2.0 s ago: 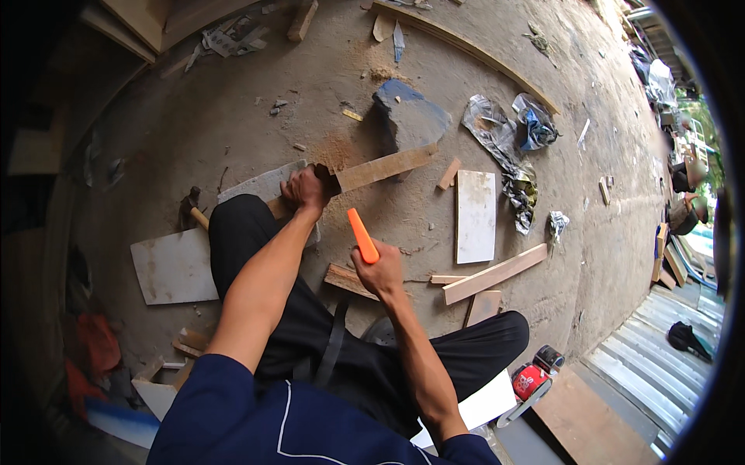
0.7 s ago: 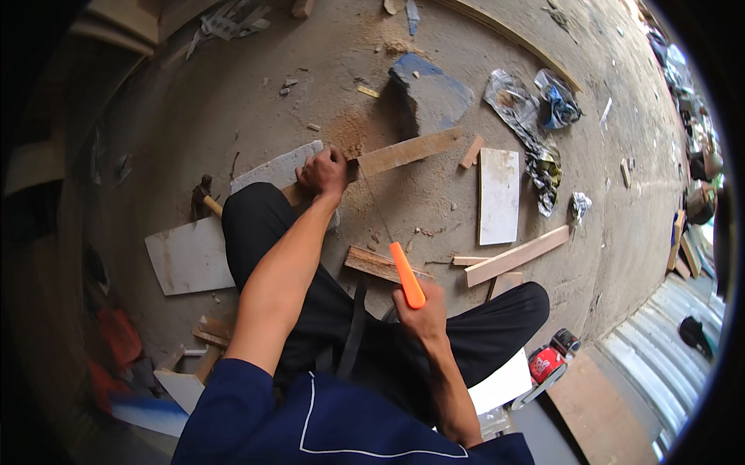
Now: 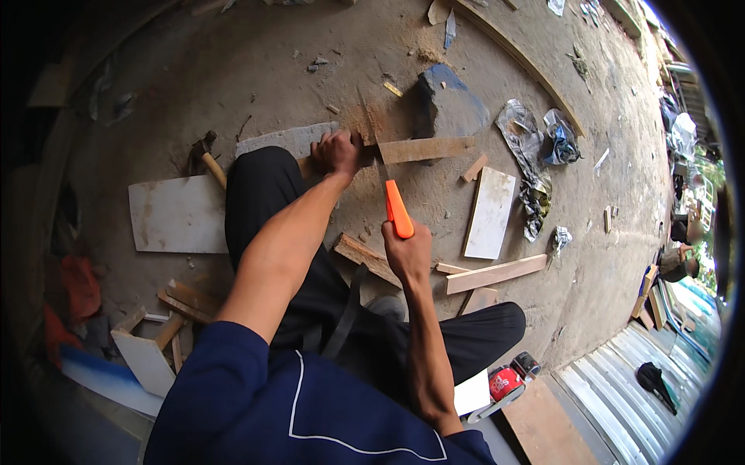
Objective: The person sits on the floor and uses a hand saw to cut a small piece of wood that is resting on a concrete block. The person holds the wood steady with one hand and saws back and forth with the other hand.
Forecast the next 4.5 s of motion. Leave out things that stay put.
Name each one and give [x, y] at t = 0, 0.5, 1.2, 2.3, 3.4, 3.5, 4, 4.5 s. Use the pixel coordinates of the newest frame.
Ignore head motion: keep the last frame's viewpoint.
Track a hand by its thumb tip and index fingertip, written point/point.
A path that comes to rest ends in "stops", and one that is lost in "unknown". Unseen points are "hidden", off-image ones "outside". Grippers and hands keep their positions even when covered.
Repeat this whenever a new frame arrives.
orange-handled hand saw: [390, 185] [391, 216] [391, 221] [383, 221] [378, 182] [377, 223] [382, 215] [385, 209]
rough brown wooden plank: [393, 152] [389, 159] [387, 154] [380, 147] [386, 148] [379, 146] [381, 163] [386, 164]
left hand: [352, 133]/[349, 143] [350, 136]/[347, 144] [347, 135]/[344, 144] [338, 133]/[332, 144] [346, 134]/[339, 147] [338, 132]/[332, 144] [345, 141]/[341, 150] [347, 140]/[344, 149]
right hand: [388, 221]/[394, 231] [387, 255]/[393, 258] [385, 262]/[391, 267] [375, 265]/[381, 260] [366, 225]/[373, 222] [370, 270]/[377, 263] [375, 259]/[381, 259] [378, 253]/[382, 254]

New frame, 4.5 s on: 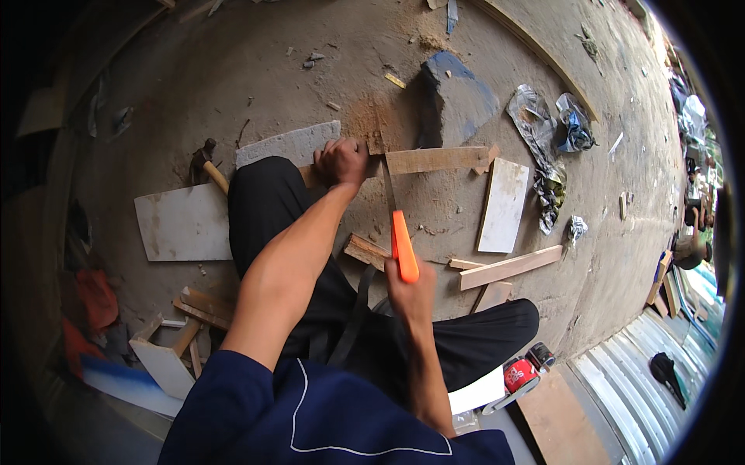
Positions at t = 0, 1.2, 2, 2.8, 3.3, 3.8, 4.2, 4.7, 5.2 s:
orange-handled hand saw: [397, 215] [405, 237] [411, 245] [409, 255] [399, 207] [412, 235] [406, 246] [409, 237] [424, 203]
rough brown wooden plank: [398, 163] [404, 164] [397, 174] [400, 191] [405, 209] [415, 190] [412, 186] [472, 237] [462, 244]
left hand: [357, 139]/[354, 148] [359, 141]/[357, 151] [360, 137]/[356, 148] [360, 137]/[357, 147] [361, 137]/[359, 147] [357, 138]/[356, 149] [359, 141]/[358, 153] [353, 102]/[354, 120] [367, 147]/[364, 148]
right hand: [391, 262]/[395, 262] [398, 287]/[403, 290] [403, 292]/[410, 296] [400, 295]/[406, 301] [393, 251]/[400, 257] [404, 280]/[408, 282] [395, 289]/[403, 289] [402, 277]/[409, 276] [419, 243]/[424, 245]

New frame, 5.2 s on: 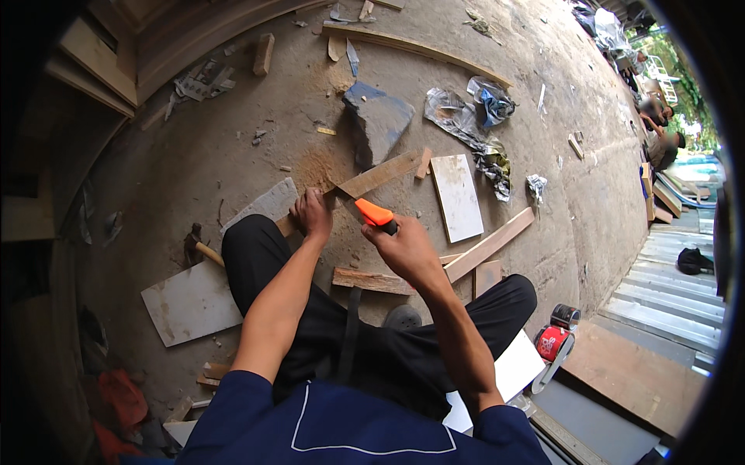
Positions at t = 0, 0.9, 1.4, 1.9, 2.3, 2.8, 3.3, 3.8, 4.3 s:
orange-handled hand saw: [361, 205] [467, 185] [467, 177] [448, 165] [437, 178] [431, 173] [367, 218] [359, 234] [359, 236]
rough brown wooden plank: [353, 187] [417, 152] [417, 152] [417, 152] [417, 152] [356, 191] [351, 174] [344, 150] [335, 166]
blue-painted concrete block: [376, 121] [385, 119] [375, 118] [382, 126] [401, 151] [393, 153] stops
left hand: [318, 192]/[317, 195] [393, 141]/[359, 123] [366, 119]/[329, 89] [365, 138]/[336, 109] [378, 155]/[361, 147] [317, 174]/[309, 182] [318, 184]/[311, 199] [315, 190]/[310, 207] [312, 199]/[310, 213]
right hand: [368, 235]/[377, 238] [463, 209]/[469, 214] [462, 201]/[469, 209] [421, 182]/[432, 189] [418, 198]/[431, 197] [419, 194]/[424, 195] [368, 247]/[375, 256] [361, 260]/[371, 266] [362, 269]/[371, 272]

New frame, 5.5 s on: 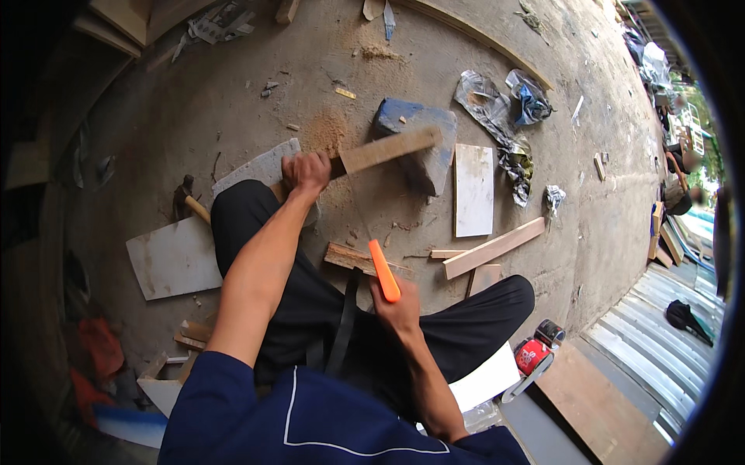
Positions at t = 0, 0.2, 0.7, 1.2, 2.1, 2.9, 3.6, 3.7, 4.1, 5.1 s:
orange-handled hand saw: [374, 244] [374, 234] [375, 225] [380, 222] [373, 223] [356, 194] [376, 259] [364, 219] [373, 248] [435, 245]
rough brown wooden plank: [359, 158] [356, 150] [358, 154] [358, 154] [360, 155] [361, 160] [359, 167] [360, 161] [368, 179] [357, 176]
left hand: [318, 154]/[312, 167] [312, 147]/[307, 162] [317, 151]/[314, 167] [319, 148]/[316, 164] [317, 146]/[313, 162] [315, 150]/[314, 168] [311, 156]/[309, 170] [317, 151]/[313, 166] [321, 158]/[315, 171] [348, 184]/[326, 154]
right hand: [372, 286]/[377, 284] [376, 272]/[382, 269] [375, 261]/[381, 259] [382, 265]/[392, 266] [372, 257]/[378, 261] [356, 231]/[362, 234] [370, 290]/[376, 291] [367, 262]/[374, 266] [368, 282]/[376, 283] [426, 284]/[430, 285]

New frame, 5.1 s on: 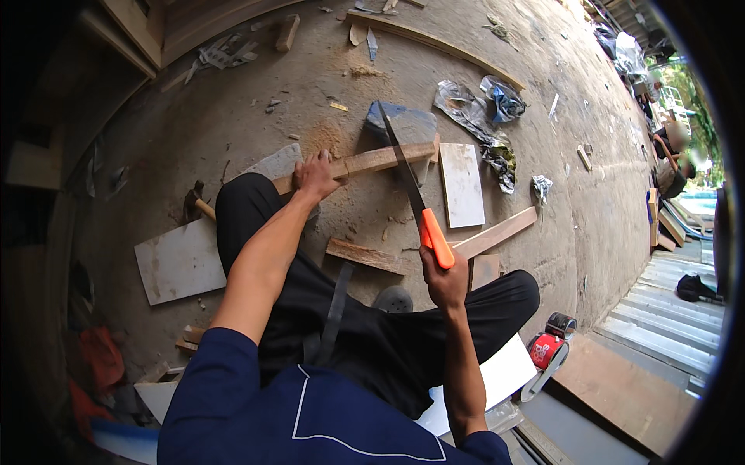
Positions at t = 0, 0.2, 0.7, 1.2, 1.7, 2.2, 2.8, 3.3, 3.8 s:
orange-handled hand saw: [426, 213] [412, 214] [390, 219] [360, 209] [365, 220] [356, 210] [364, 214] [386, 237] [418, 236]
left hand: [346, 183]/[326, 158] [343, 180]/[320, 158] [323, 151]/[320, 160] [328, 168]/[318, 168] [323, 167]/[311, 167] [325, 166]/[315, 167] [319, 168]/[309, 165] [325, 167]/[314, 165] [337, 161]/[325, 160]
right hand: [422, 250]/[427, 254] [411, 251]/[416, 252] [391, 253]/[397, 254] [367, 243]/[373, 240] [374, 256]/[378, 251] [362, 248]/[368, 242] [372, 253]/[377, 248] [393, 275]/[396, 270] [418, 271]/[423, 274]

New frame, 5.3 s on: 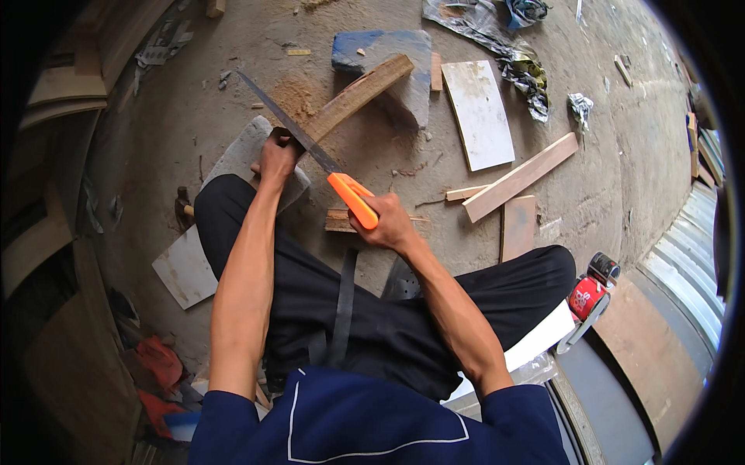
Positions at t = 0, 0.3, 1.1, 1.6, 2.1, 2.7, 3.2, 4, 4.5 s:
orange-handled hand saw: [334, 178] [347, 188] [389, 230] [418, 227] [337, 175] [343, 188] [349, 191] [363, 196] [344, 168]
left hand: [297, 134]/[294, 136] [296, 134]/[291, 136] [301, 131]/[293, 128] [312, 126]/[301, 128] [310, 131]/[302, 131] [305, 133]/[299, 133] [296, 130]/[291, 134] [291, 125]/[295, 134] [292, 123]/[298, 133]
right hand: [348, 218]/[355, 210] [358, 224]/[362, 218] [399, 267]/[403, 262] [419, 271]/[423, 269] [353, 217]/[357, 212] [355, 224]/[361, 220] [369, 236]/[379, 232] [379, 245]/[382, 240] [361, 213]/[365, 210]

